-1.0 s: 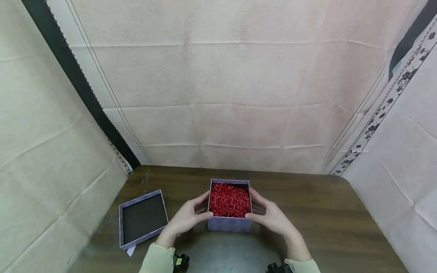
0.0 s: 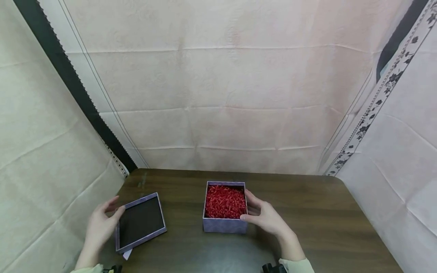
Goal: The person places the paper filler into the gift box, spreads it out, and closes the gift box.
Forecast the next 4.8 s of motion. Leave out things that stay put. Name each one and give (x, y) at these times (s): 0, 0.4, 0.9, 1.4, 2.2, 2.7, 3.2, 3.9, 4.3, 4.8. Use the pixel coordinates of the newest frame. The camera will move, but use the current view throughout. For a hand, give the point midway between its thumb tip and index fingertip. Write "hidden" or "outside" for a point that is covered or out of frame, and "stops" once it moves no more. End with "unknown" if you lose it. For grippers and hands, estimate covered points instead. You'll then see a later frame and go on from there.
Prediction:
purple gift box lid with ribbon bow: (140, 222) (140, 222) (141, 222) (143, 221) (194, 198) (221, 203) (225, 205) (235, 192) (233, 187) (231, 183)
left hand: (120, 202) (113, 218) (118, 224) (118, 221) (170, 194) (196, 195) (202, 195) (202, 190) stops
right hand: (241, 202) (241, 203) (241, 203) (241, 202) (242, 198) (244, 194) (247, 195) (249, 189) (242, 197) (242, 195)

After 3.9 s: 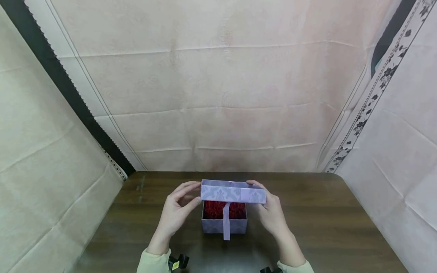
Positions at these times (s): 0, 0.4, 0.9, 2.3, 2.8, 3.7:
purple gift box lid with ribbon bow: (232, 192) (230, 187) (228, 184) (225, 194) (224, 197) (224, 199)
left hand: (200, 191) (199, 190) (200, 191) (204, 199) stops
right hand: (247, 189) (240, 197) (241, 195) (243, 200) stops

